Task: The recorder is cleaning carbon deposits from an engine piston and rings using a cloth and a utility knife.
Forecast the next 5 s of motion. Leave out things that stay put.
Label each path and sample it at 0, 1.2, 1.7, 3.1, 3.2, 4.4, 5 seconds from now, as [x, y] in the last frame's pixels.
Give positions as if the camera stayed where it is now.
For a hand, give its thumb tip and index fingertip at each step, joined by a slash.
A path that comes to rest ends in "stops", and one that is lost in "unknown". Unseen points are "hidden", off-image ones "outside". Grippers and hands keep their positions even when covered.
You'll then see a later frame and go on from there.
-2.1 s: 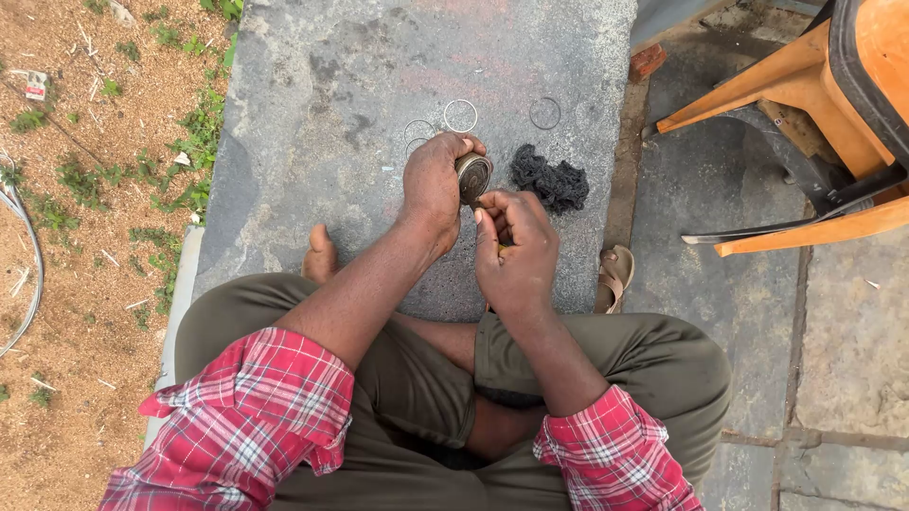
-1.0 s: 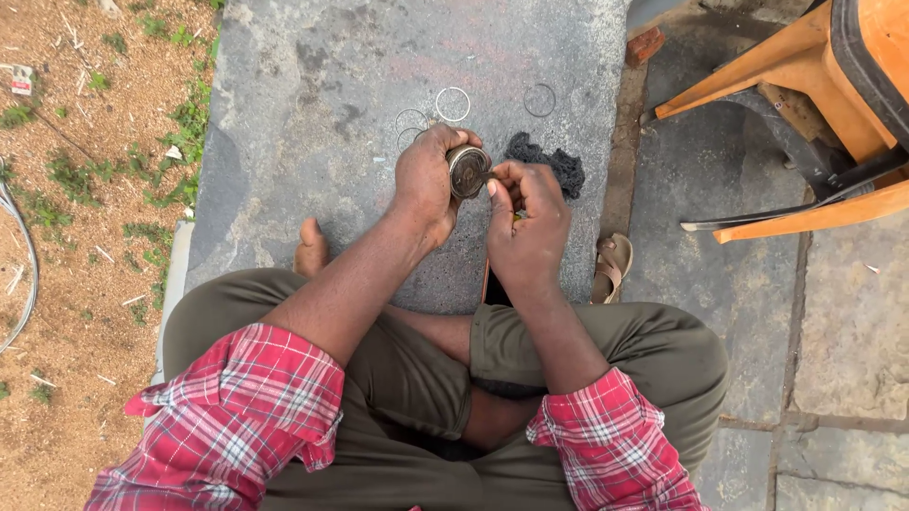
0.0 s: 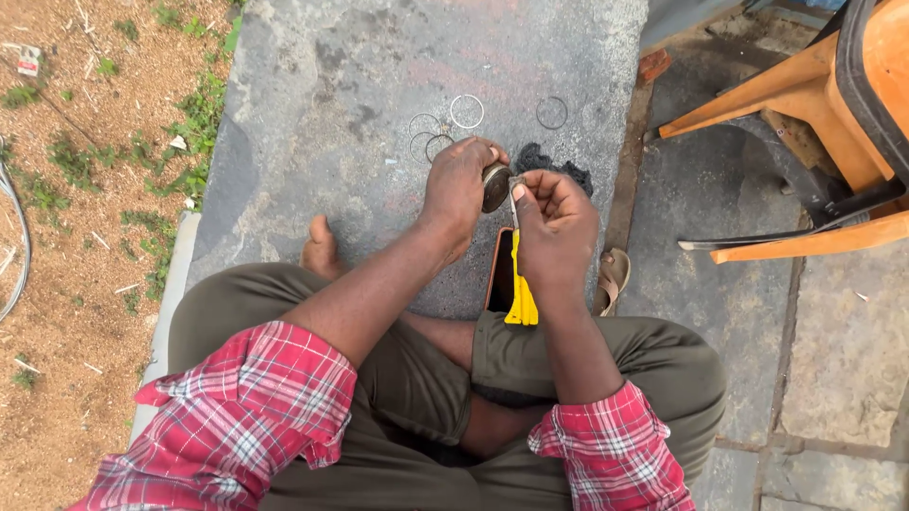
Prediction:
yellow utility knife: [520, 273] [506, 270] [507, 271] [571, 268] [569, 269] [536, 227] [538, 226]
left hand: [489, 152]/[505, 163] [485, 152]/[503, 159] [483, 153]/[501, 159] [468, 137]/[487, 145] [475, 144]/[493, 153] [494, 144]/[502, 171] [494, 145]/[493, 178]
right hand: [518, 189]/[519, 183] [520, 189]/[520, 178] [519, 189]/[518, 184] [489, 204]/[491, 197] [490, 199]/[493, 190] [516, 187]/[519, 177] [514, 189]/[515, 177]

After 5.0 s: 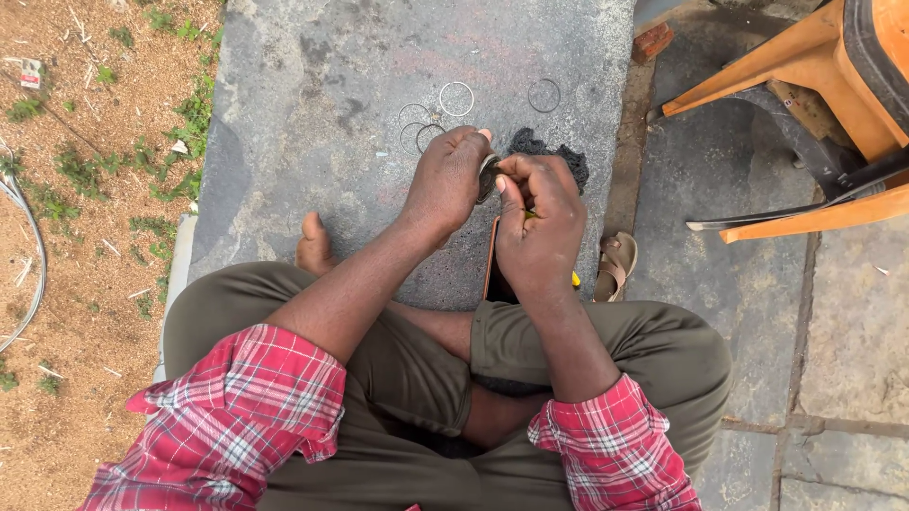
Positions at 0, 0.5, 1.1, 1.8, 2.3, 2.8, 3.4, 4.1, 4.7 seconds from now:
yellow utility knife: [531, 216] [538, 211] [522, 218] [529, 202] [542, 199] [540, 201] [512, 282] [506, 266] [502, 268]
left hand: [485, 134]/[486, 168] [483, 136]/[486, 172] [467, 145]/[495, 167] [474, 154]/[492, 178] stops
right hand: [506, 179]/[506, 166] [510, 174]/[511, 164] [494, 181]/[499, 170] [506, 170]/[510, 163] [518, 164]/[521, 156] [514, 168]/[518, 158] [507, 175]/[512, 166] [507, 170]/[507, 162] [498, 173]/[503, 163]

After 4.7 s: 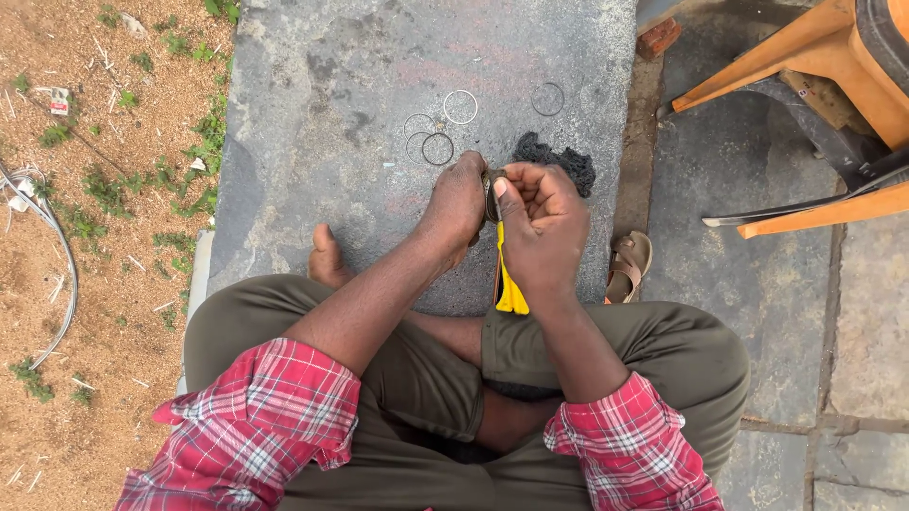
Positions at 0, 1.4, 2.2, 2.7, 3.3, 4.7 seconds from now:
yellow utility knife: [507, 275] [529, 216] [524, 223] [529, 220] [524, 226] hidden
left hand: [476, 165]/[494, 184] [475, 163]/[492, 185] [476, 164]/[492, 181] [475, 163]/[491, 183] [475, 162]/[492, 185] [490, 127]/[516, 172]

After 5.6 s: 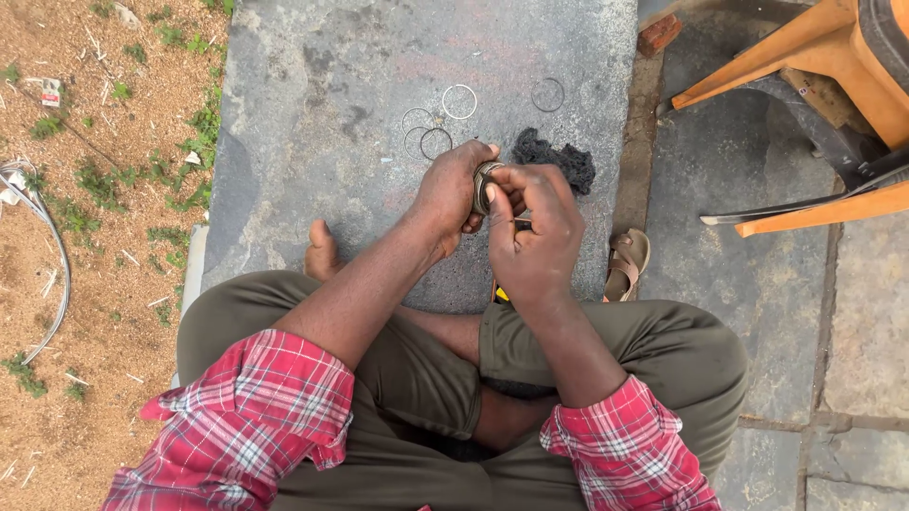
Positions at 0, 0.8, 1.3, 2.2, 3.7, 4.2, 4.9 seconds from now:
metal engine piston: [484, 186] [492, 189] [486, 186] [482, 175] [460, 152] [480, 243] [488, 214]
yellow utility knife: hidden [499, 256] [507, 267] [524, 254] [438, 272] stops
black cleaning cloth: [554, 156] [554, 156] [554, 156] [554, 156] [521, 168] [599, 162] [521, 197]
left hand: [486, 148]/[497, 172] [482, 154]/[491, 175] [480, 149]/[492, 172] [481, 135]/[483, 164] [453, 107]/[487, 88] [506, 199]/[559, 165] [501, 168]/[495, 75]
right hand: [495, 189]/[499, 178] [505, 175]/[506, 168] [501, 180]/[504, 171] [515, 162]/[519, 155] [523, 183]/[518, 167] [616, 128]/[587, 142] [519, 174]/[515, 136]

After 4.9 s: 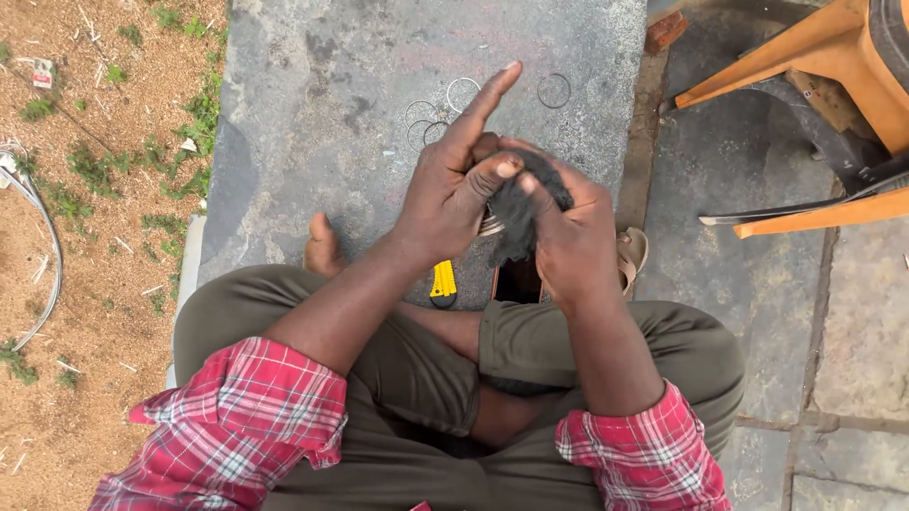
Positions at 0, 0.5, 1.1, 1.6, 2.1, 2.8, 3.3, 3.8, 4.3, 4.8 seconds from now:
metal engine piston: [490, 220] [462, 192] [431, 161] [465, 176] [477, 179] [493, 190] [492, 191] [488, 178] [477, 163] [493, 173]
yellow utility knife: [443, 278] [443, 278] [443, 278] [485, 265] [529, 250] [534, 228] [533, 228] [533, 226] [543, 242] [526, 241]
black cleaning cloth: [523, 202] [459, 179] [518, 159] stops
left hand: [505, 174]/[499, 77] [452, 114]/[492, 122] [401, 93]/[463, 103] [447, 113]/[503, 126] [459, 118]/[511, 144] [486, 142]/[515, 158] [484, 145]/[512, 162] [466, 128]/[505, 144] [446, 126]/[488, 156] [472, 127]/[514, 157]
right hand: [519, 178]/[515, 137] [476, 199]/[479, 138] [466, 214]/[473, 192] [444, 217]/[458, 184] [536, 185]/[542, 154] [501, 201]/[516, 175] [503, 199]/[515, 176] [505, 195]/[517, 173] [553, 173]/[566, 155] [537, 182]/[555, 161]

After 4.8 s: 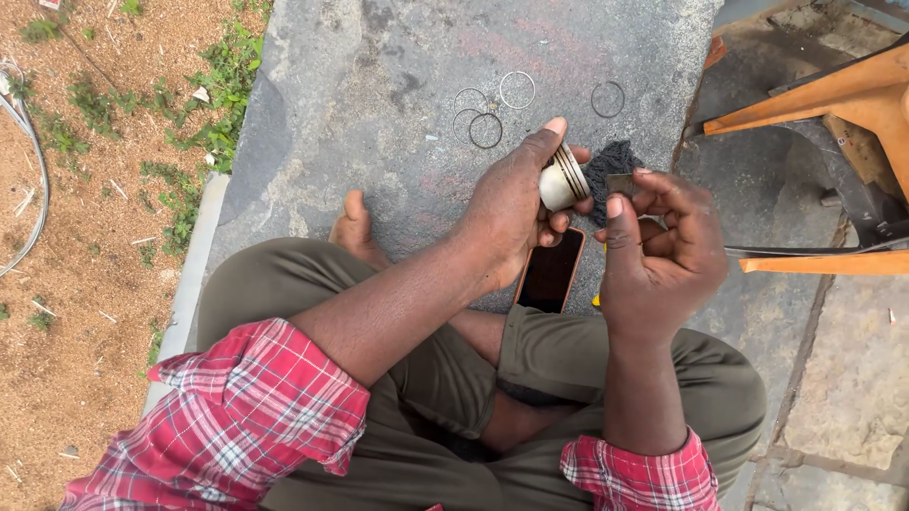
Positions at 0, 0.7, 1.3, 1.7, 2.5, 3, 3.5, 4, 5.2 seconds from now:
metal engine piston: [562, 179] [581, 185] [546, 151] [560, 167] [595, 180] [522, 129] [544, 175] [554, 188] [544, 174]
yellow utility knife: [602, 263] [621, 248] [661, 249] hidden hidden [672, 234] [599, 233] [600, 239] [583, 237]
left hand: [551, 125]/[586, 165] [571, 138]/[605, 155] [520, 108]/[565, 117] [530, 117]/[589, 129] [574, 143]/[611, 134] [482, 78]/[567, 91] [541, 114]/[576, 164] [552, 135]/[578, 175] [536, 130]/[564, 162]
right hand: [615, 198]/[642, 178] [597, 199]/[608, 206] [639, 199]/[646, 201] [603, 210]/[608, 210] [620, 207]/[628, 214] [657, 189]/[669, 182] [595, 202]/[612, 175] [573, 200]/[591, 178] [553, 201]/[563, 180]

